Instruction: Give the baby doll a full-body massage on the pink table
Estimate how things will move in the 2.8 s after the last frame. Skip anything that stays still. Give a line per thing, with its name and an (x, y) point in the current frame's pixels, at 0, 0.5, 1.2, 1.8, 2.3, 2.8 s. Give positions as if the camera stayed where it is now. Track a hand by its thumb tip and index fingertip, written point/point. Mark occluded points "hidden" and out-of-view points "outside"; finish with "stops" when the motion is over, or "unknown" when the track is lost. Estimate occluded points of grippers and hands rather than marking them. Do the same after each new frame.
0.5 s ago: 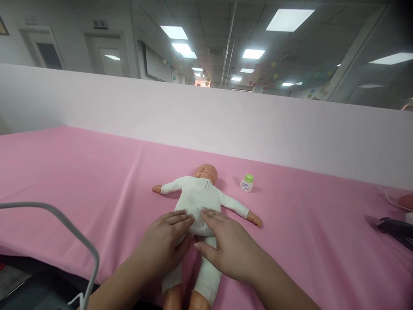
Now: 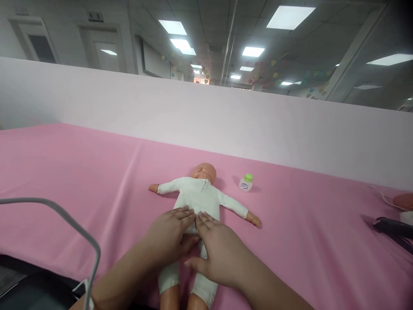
left hand: (193, 237)/(200, 217) (198, 227)/(204, 205) (198, 213)/(207, 201) (200, 197)/(206, 191) (199, 192)/(205, 181) (199, 194)/(207, 180)
right hand: (186, 265)/(193, 216) (188, 242)/(200, 205) (195, 219)/(205, 198) (201, 210)/(208, 191) (203, 197)/(210, 183) (205, 192)/(209, 180)

